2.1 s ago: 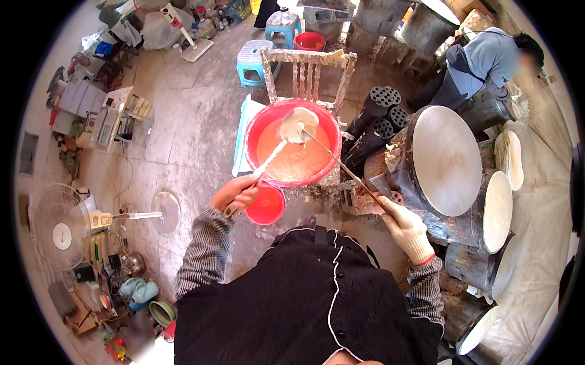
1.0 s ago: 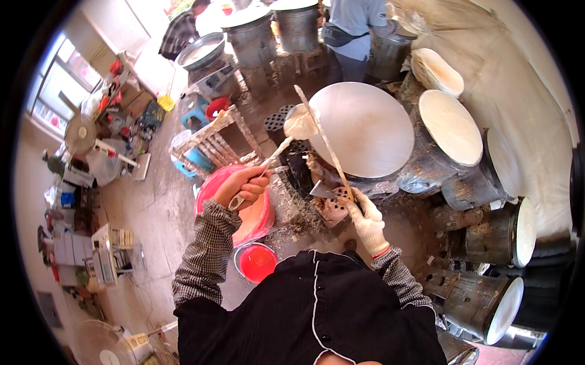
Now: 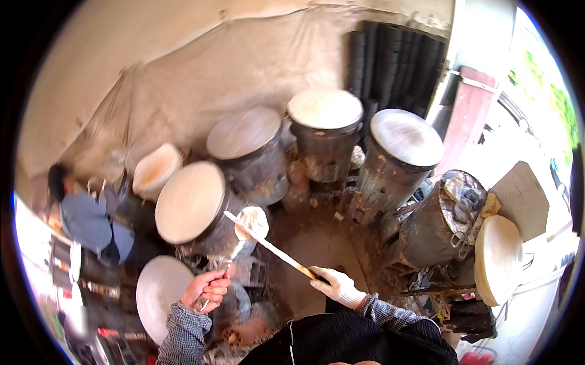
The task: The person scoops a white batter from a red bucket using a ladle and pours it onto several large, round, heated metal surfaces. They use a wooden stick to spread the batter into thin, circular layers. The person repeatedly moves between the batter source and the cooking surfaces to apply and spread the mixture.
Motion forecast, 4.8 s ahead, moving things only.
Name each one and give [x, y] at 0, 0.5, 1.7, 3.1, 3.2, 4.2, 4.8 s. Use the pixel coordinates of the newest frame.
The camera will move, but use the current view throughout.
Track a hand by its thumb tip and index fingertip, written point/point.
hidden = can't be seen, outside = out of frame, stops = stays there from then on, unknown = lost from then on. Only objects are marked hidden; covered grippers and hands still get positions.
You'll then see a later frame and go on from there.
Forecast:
metal ladle: [235, 253] [380, 137] [404, 127] [375, 107] [376, 108] [360, 108] [347, 118]
flat wooden stick: [277, 252] [398, 161] [429, 158] [415, 139] [413, 137] [418, 132] [404, 138]
left hand: [221, 271]/[226, 276] [361, 141]/[367, 147] [397, 135]/[391, 136] [368, 122]/[364, 125] [368, 123]/[364, 126] [351, 115]/[355, 125] [339, 126]/[343, 136]
right hand: [314, 284]/[315, 269] [410, 204]/[414, 195] [424, 178]/[431, 176] [415, 155]/[417, 157] [415, 155]/[416, 156] [422, 149]/[421, 150] [424, 155]/[421, 154]

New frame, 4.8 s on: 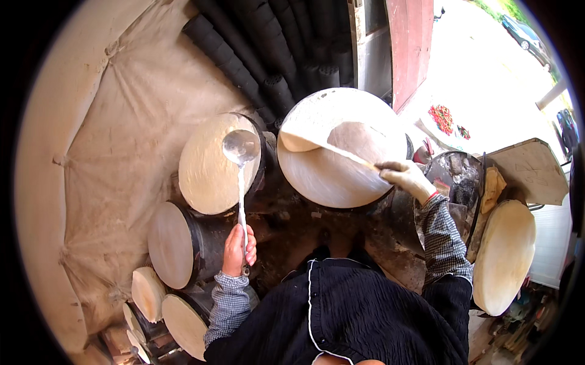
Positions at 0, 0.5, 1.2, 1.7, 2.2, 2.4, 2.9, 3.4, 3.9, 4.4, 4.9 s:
metal ladle: [241, 196] [244, 206] [251, 211] [253, 212] [229, 221] [226, 225] [225, 227] [245, 220] [262, 213] [269, 210] [273, 206]
flat wooden stick: [340, 152] [350, 142] [342, 159] [358, 183] [310, 192] [328, 199] [322, 203] [349, 205] [358, 199] [344, 204] [381, 194]
left hand: [237, 224]/[251, 232] [241, 230]/[254, 237] [248, 236]/[262, 241] [246, 235]/[258, 243] [223, 240]/[232, 249] [219, 244]/[228, 252] [220, 245]/[229, 254] [237, 239]/[247, 249] [251, 233]/[260, 243] [257, 230]/[266, 240] [261, 227]/[269, 237]
right hand: [382, 171]/[377, 165] [379, 162]/[375, 156] [391, 169]/[385, 165] [407, 201]/[404, 195] [306, 225]/[306, 226] [314, 232]/[316, 227] [316, 240]/[317, 232] [345, 242]/[347, 232] [349, 237]/[352, 226] [362, 245]/[366, 234] [383, 237]/[387, 227]

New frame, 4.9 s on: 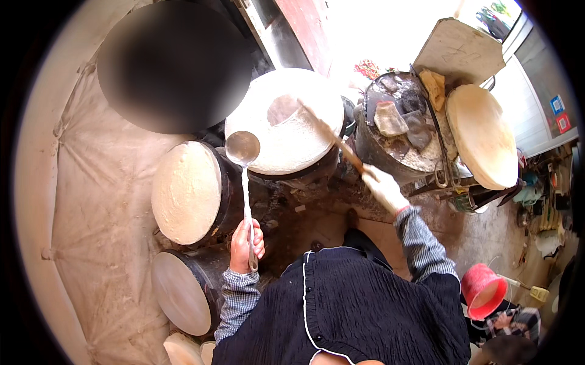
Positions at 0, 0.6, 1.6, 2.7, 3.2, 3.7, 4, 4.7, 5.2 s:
metal ladle: [246, 194] [251, 187] [252, 184] [232, 193] [235, 171] [251, 156] [259, 158] [219, 193] [254, 268]
flat wooden stick: [336, 141] [318, 114] [317, 117] [307, 149] [302, 116] [302, 150] [286, 157] [294, 127] [251, 183]
left hand: [244, 219]/[256, 225] [248, 212]/[260, 218] [249, 212]/[262, 219] [231, 218]/[245, 225] [233, 192]/[246, 200] [257, 170]/[266, 177] [264, 167]/[273, 173] [217, 221]/[226, 226] [262, 282]/[271, 286]
right hand: [360, 175]/[359, 167] [336, 146]/[338, 133] [335, 137]/[336, 127] [328, 180]/[330, 167] [330, 147]/[329, 136] [323, 181]/[323, 171] [306, 183]/[302, 177] [337, 159]/[327, 140] [293, 196]/[287, 186]

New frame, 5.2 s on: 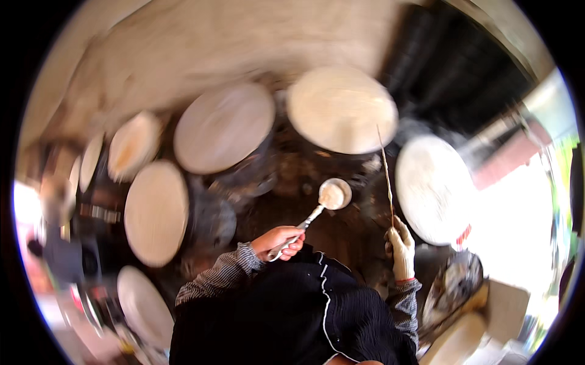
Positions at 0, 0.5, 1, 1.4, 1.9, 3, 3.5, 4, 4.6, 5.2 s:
metal ladle: [313, 216] [255, 319] outside outside outside outside outside outside outside outside
flat wooden stick: [388, 185] [265, 244] [215, 333] outside outside [219, 354] stops
left hand: [300, 229]/[301, 240] [266, 330]/[270, 338] outside outside outside outside outside outside outside outside
right hand: [392, 229]/[394, 219] [305, 266]/[300, 263] [253, 343]/[250, 337] outside outside/[224, 359] [231, 347]/[224, 343] stops

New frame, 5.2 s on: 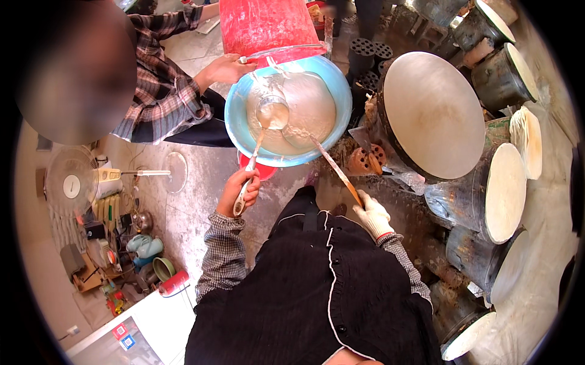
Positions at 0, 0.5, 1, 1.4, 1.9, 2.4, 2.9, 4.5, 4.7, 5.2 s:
metal ladle: [256, 151] [273, 134] [279, 142] [282, 142] [286, 135] [274, 136] [283, 134] [243, 137] [263, 134] [384, 159]
flat wooden stick: [337, 171] [334, 153] [312, 145] [314, 142] [305, 149] [320, 142] [304, 145] [309, 147] [319, 158] [409, 217]
left hand: [252, 170]/[256, 173] [273, 152]/[271, 154] [279, 160]/[276, 163] [285, 150]/[283, 153] [287, 143]/[284, 144] [278, 157]/[276, 161] [288, 143]/[287, 145] [236, 145]/[230, 153] [246, 140]/[240, 149] [350, 152]/[352, 168]
right hand: [356, 206]/[361, 191] [352, 174]/[355, 170] [331, 157]/[332, 159] [329, 165]/[331, 162] [317, 170]/[321, 165] [329, 171]/[333, 166] [319, 167]/[322, 163] [333, 201]/[337, 182] [342, 211]/[347, 194] [396, 276]/[408, 267]

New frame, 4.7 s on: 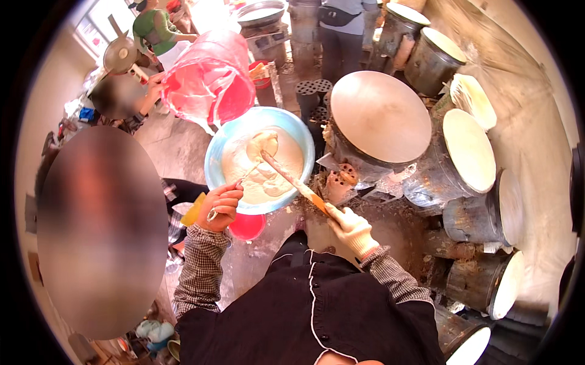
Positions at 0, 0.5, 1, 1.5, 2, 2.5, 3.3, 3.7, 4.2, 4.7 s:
metal ladle: [247, 173] [346, 155] [470, 199] [527, 223] [525, 218] [517, 200] [519, 179] [518, 177] [517, 176] [516, 169]
flat wooden stick: [297, 184] [391, 204] [472, 247] [509, 253] [516, 242] [514, 237] [515, 230] [516, 223] [517, 209] [519, 210]
left hand: [233, 184]/[231, 189] [319, 160]/[324, 168] [460, 187]/[464, 198] [524, 217]/[522, 224] [521, 221]/[517, 220] [510, 204]/[507, 199] [508, 185]/[507, 179] [506, 184]/[504, 179] [508, 185]/[504, 183] [510, 181]/[506, 182]
right hand: [333, 221]/[331, 206] [405, 260]/[412, 247] [441, 286]/[451, 283] [487, 281]/[489, 280] [502, 259]/[506, 259] [503, 253]/[505, 253] [505, 243]/[505, 243] [508, 236]/[506, 235] [512, 229]/[510, 227] [514, 230]/[511, 227]

